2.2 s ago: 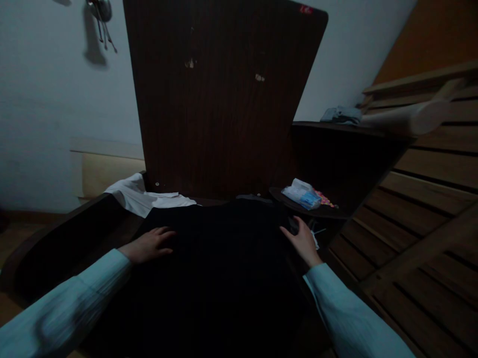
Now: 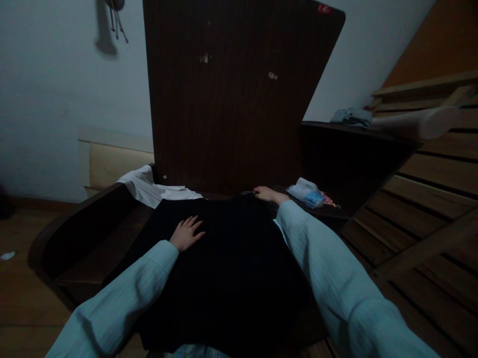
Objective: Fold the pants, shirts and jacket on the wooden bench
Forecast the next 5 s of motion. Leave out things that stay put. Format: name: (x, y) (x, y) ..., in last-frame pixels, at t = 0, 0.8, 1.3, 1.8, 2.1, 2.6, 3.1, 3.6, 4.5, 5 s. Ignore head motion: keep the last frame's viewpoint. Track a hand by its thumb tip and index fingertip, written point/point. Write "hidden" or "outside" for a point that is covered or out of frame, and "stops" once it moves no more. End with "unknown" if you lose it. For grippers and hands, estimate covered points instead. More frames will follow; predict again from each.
black long-sleeved shirt with pink print: (220, 266) (219, 267) (213, 267) (210, 269) stops
left hand: (204, 232)/(203, 222) (204, 233)/(203, 222) (185, 211)/(190, 210) (179, 210)/(184, 211) (168, 243)/(167, 238) (170, 262)/(170, 262) (167, 264)/(167, 262) (160, 260)/(158, 260) (157, 270)/(157, 271) (133, 252)/(123, 252)
right hand: (257, 196)/(252, 197) (240, 206)/(242, 198) (207, 224)/(203, 225) (204, 232)/(200, 229) (205, 231)/(201, 229) (205, 231)/(200, 230) (205, 231)/(201, 229) (206, 230)/(201, 227) (209, 231)/(206, 232) (202, 237)/(193, 236)

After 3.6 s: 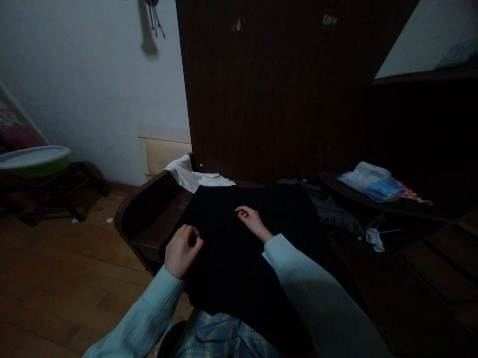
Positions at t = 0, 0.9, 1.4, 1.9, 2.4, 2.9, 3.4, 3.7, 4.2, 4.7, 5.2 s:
black long-sleeved shirt with pink print: (240, 251) (241, 253) (240, 252) (244, 252) (257, 254) (256, 254) (256, 254) (254, 255) (251, 255) stops
left hand: (198, 238)/(197, 238) (196, 247)/(196, 247) (177, 228)/(171, 227) (201, 221)/(201, 210) (237, 253)/(232, 238) (191, 295)/(193, 283) (236, 332)/(242, 316) (230, 264)/(232, 242) (226, 222)/(225, 221) (224, 190)/(223, 190) (225, 189)/(230, 186)
right hand: (238, 216)/(234, 213) (242, 217)/(238, 219) (235, 222)/(227, 221) (235, 219)/(230, 225) (236, 213)/(242, 199) (239, 212)/(237, 202) (239, 212)/(240, 199) (239, 212)/(239, 197) (241, 213)/(242, 201) (243, 213)/(240, 206) (242, 213)/(240, 207)

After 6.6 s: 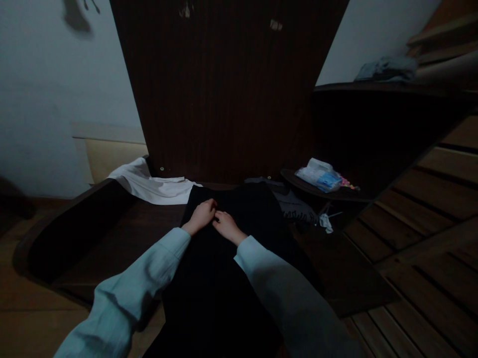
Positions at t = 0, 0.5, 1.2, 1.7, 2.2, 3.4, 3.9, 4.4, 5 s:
black long-sleeved shirt with pink print: (222, 261) (228, 262) (234, 263) (233, 261) (232, 261) (227, 277) (217, 278) stops
left hand: (211, 211)/(217, 209) (211, 212)/(217, 213) (218, 215)/(223, 209) (233, 209)/(231, 211) (236, 217)/(241, 212) (232, 201)/(234, 205) (227, 195)/(231, 198) (223, 203)/(221, 197) (222, 202)/(216, 195)
right hand: (213, 223)/(208, 221) (279, 204)/(279, 203) (273, 209)/(276, 208) (273, 209)/(277, 208) (270, 206)/(269, 200) (292, 282)/(282, 272) (247, 298)/(232, 271) (248, 340)/(242, 318) outside

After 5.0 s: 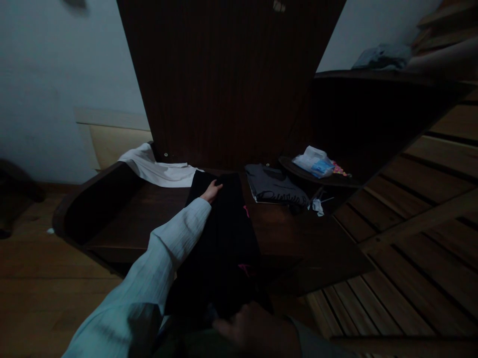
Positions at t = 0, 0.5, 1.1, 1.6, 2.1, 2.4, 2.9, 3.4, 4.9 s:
black long-sleeved shirt with pink print: (220, 247) (215, 244) (214, 244) (216, 236) (216, 234) (216, 233) (214, 233) (215, 234) (214, 238)
left hand: (223, 185)/(217, 180) (219, 186)/(218, 170) (205, 192)/(207, 188) (191, 184)/(191, 181) (190, 186)/(191, 181) (193, 186)/(192, 181) (195, 189)/(197, 186) (194, 189)/(192, 189) (194, 194)/(200, 187)
right hand: (223, 348)/(216, 323) (232, 234)/(232, 219) (230, 235)/(234, 220) (232, 197)/(236, 189) (236, 193)/(241, 187) (239, 192)/(239, 190) (243, 194)/(237, 194) (243, 191)/(237, 189) (233, 195)/(235, 187)

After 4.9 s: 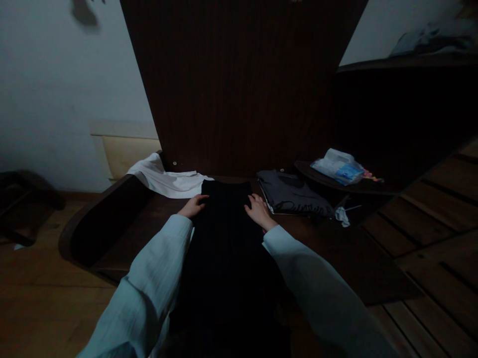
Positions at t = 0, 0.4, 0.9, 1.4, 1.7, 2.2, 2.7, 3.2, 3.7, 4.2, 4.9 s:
black long-sleeved shirt with pink print: (228, 254) (227, 233) (227, 237) (227, 235) (228, 233) (229, 229) (229, 230) (230, 231) (230, 233) (230, 230) (230, 225)
left hand: (205, 205)/(210, 197) (206, 177)/(212, 166) (208, 217)/(209, 205) (214, 220)/(211, 209) (213, 209)/(212, 200) (214, 197)/(215, 191) (209, 231)/(216, 224) (215, 223)/(220, 214) (207, 244)/(215, 235) (210, 236)/(217, 226) (209, 235)/(211, 223)
right hand: (247, 205)/(248, 196) (248, 180)/(249, 167) (240, 216)/(244, 202) (239, 222)/(245, 209) (239, 213)/(245, 202) (240, 202)/(246, 193) (251, 234)/(249, 222) (246, 223)/(247, 212) (260, 253)/(256, 248) (256, 250)/(253, 238) (266, 244)/(263, 235)

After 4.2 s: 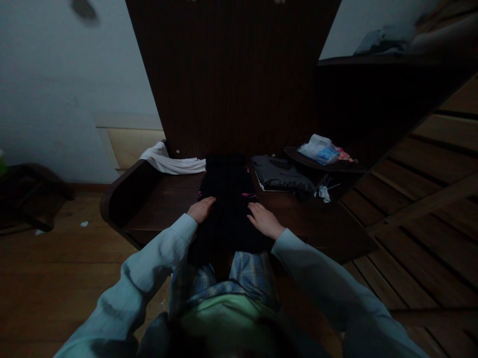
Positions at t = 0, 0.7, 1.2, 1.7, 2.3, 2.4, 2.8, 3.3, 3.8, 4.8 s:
left hand: (211, 207)/(217, 201) (211, 206)/(212, 198) (218, 232)/(215, 215) (218, 232)/(215, 215) (209, 247)/(221, 228) (206, 244)/(220, 227) (215, 242)/(226, 227) (218, 243)/(229, 226) (202, 222)/(204, 212) (194, 216)/(196, 212)
right hand: (248, 216)/(245, 208) (256, 211)/(254, 205) (263, 221)/(263, 218) (273, 224)/(269, 218) (255, 237)/(237, 231) (254, 234)/(239, 230) (248, 239)/(242, 227) (250, 233)/(243, 232) (263, 218)/(262, 219) (268, 214)/(266, 216)

